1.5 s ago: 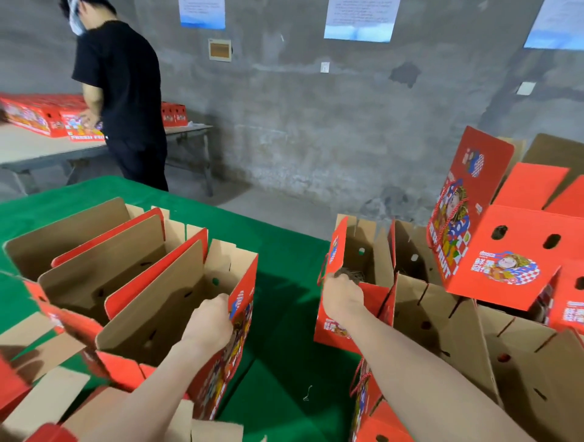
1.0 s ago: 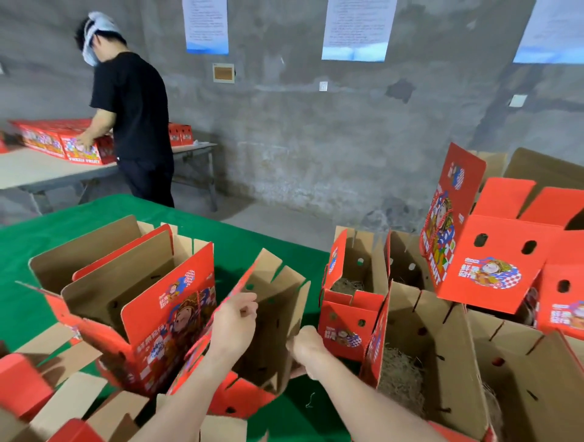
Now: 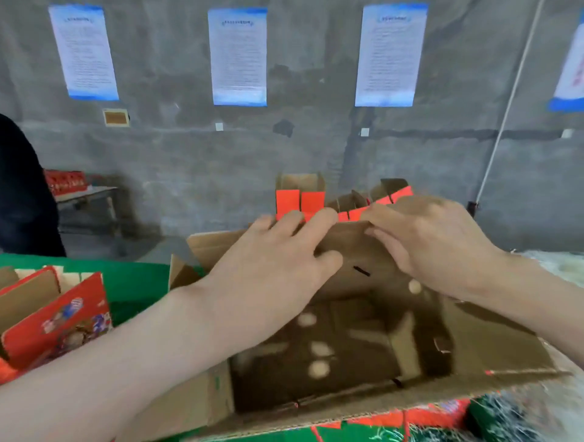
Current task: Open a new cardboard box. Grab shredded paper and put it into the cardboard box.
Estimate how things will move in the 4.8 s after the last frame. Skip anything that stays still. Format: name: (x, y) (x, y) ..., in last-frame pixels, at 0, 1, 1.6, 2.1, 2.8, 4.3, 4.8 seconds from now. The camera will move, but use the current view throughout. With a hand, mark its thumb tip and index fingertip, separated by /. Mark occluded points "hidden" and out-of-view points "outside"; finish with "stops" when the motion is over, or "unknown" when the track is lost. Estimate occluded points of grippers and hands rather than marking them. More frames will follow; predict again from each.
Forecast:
red cardboard fruit box: (347, 337) outside outside outside hidden hidden hidden
bunch of shredded paper: hidden hidden hidden hidden outside outside (531, 322)
left hand: (287, 281)/(313, 265) outside (467, 439)/(455, 439) outside outside unknown
right hand: (373, 225)/(375, 227) outside/(481, 436) outside/(499, 441) outside outside outside outside

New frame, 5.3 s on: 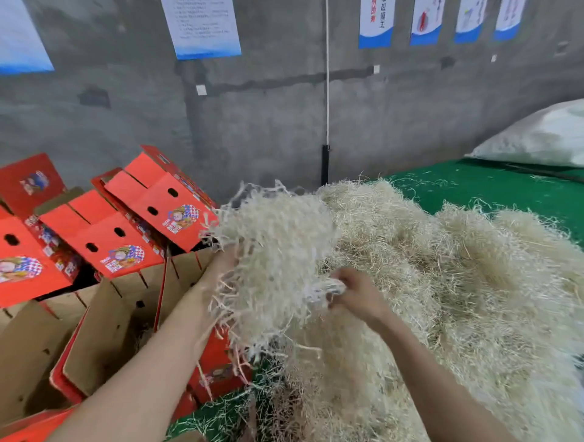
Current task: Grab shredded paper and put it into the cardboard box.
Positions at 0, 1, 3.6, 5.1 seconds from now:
bunch of shredded paper: (272, 260) (286, 266) outside outside
left hand: (258, 247)/(257, 263) (256, 257)/(274, 247) outside outside
right hand: (333, 297)/(325, 289) (373, 295)/(369, 288) outside outside/(167, 427)

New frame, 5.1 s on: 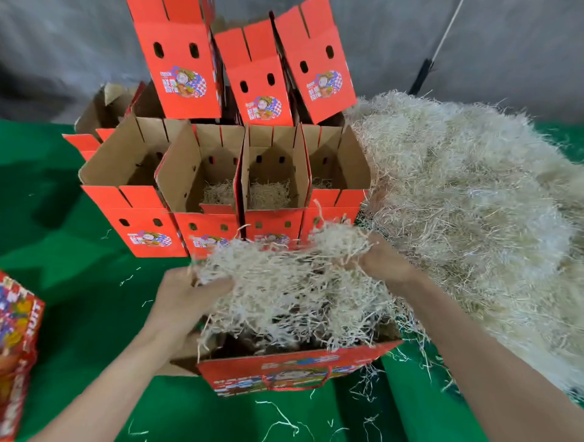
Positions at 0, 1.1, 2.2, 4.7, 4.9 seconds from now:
bunch of shredded paper: (292, 293) (281, 291) (288, 309) (286, 345) (283, 344)
left hand: (236, 276)/(228, 274) (264, 293)/(259, 275) (273, 303)/(255, 279) (262, 354)/(261, 357) (255, 341)/(252, 340)
right hand: (344, 263)/(337, 245) (324, 309)/(309, 264) (334, 297)/(327, 265) (300, 353)/(293, 345) (304, 345)/(303, 342)

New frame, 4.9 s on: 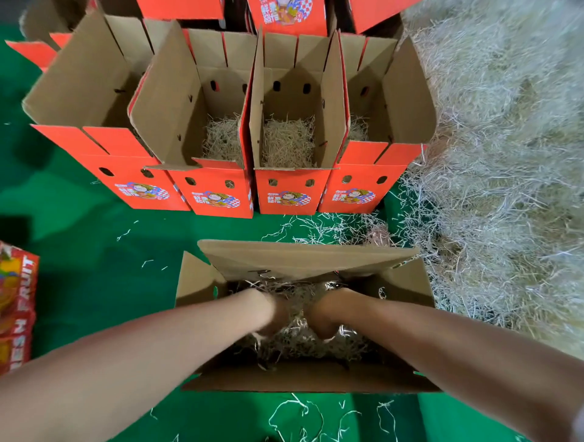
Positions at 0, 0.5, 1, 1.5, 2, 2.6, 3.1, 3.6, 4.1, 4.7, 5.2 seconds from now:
bunch of shredded paper: (297, 328) (294, 336) (300, 336) (304, 329) (296, 328) (293, 337) (290, 330) (289, 330) (293, 329) (294, 333) (311, 356)
left hand: (265, 325)/(262, 321) (273, 318)/(278, 315) (293, 323)/(299, 316) (277, 335)/(310, 317) (242, 353)/(241, 345) (263, 317)/(275, 317) unknown
right hand: (321, 332)/(319, 324) (314, 315)/(302, 315) (341, 324)/(335, 316) (363, 348)/(349, 329) (360, 341)/(351, 326) (299, 331)/(283, 322) (271, 370)/(269, 368) (275, 360)/(272, 365) (341, 338)/(321, 313) (336, 337)/(309, 324) (368, 280)/(368, 259)

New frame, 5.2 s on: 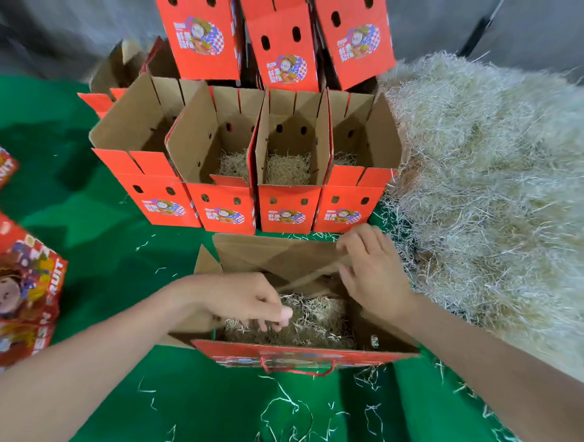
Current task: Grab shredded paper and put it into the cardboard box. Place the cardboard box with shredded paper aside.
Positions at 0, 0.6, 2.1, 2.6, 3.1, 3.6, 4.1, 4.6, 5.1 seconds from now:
red cardboard fruit box: (297, 310) (250, 277) (359, 126) (337, 104) (335, 104) (350, 103) (350, 103) hidden hidden
bunch of shredded paper: (297, 323) (246, 298) hidden hidden (397, 42) hidden hidden hidden hidden
red cardboard fruit box: (27, 292) (27, 292) (27, 292) (27, 292) (27, 292) (27, 292) outside outside outside
left hand: (290, 316)/(280, 330) (213, 275)/(178, 241) (374, 50)/(358, 45) (356, 20)/(355, 20) (357, 78)/(363, 44) (333, 73)/(324, 21) outside outside outside
right hand: (346, 267)/(344, 248) (304, 265)/(308, 263) (404, 87)/(407, 28) (410, 72)/(404, 9) (400, 126)/(406, 72) (367, 77)/(373, 30) (165, 113)/(149, 107) outside outside

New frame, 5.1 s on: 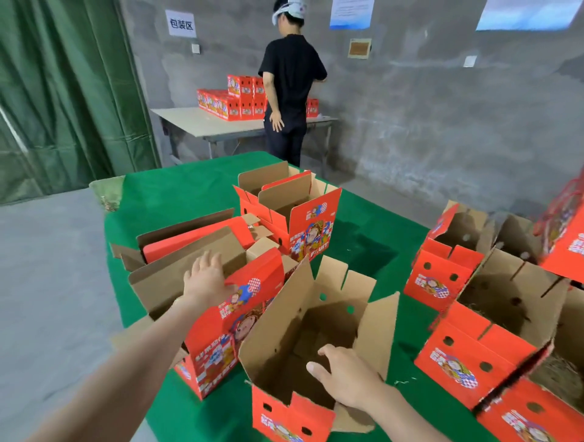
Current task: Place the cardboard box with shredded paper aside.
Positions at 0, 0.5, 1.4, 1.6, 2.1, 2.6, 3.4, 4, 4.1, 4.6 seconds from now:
red cardboard fruit box: (315, 360) (348, 355) outside outside stops
red cardboard fruit box: (214, 305) (236, 339) (323, 421) (322, 403) (324, 326) (324, 326) (324, 326) (324, 326) (324, 326) (325, 401)
red cardboard fruit box: (187, 239) (187, 239) (187, 239) (187, 239) (200, 259) (194, 247) (213, 300) (202, 318) stops
red cardboard fruit box: (303, 217) (303, 217) (303, 217) (303, 217) (303, 217) (301, 222) (345, 260) (339, 276) (331, 277) (331, 277)
red cardboard fruit box: (265, 185) (265, 185) (265, 185) (265, 185) (265, 185) (265, 185) (296, 223) (300, 227) stops
left hand: (232, 287)/(217, 262) (288, 321)/(284, 338) outside (331, 315)/(331, 326) (210, 232)/(195, 223) (219, 234)/(211, 224) (243, 278)/(242, 273) (284, 306)/(288, 288) (302, 332)/(299, 317) (311, 363)/(299, 344)
right hand: (306, 360)/(317, 347) (282, 308)/(300, 326) (413, 382)/(418, 387) (376, 356)/(380, 358) (266, 229)/(265, 231) (265, 198)/(268, 186) (304, 229)/(304, 229) (301, 248)/(298, 233) (326, 261)/(324, 252) (396, 339)/(395, 345)

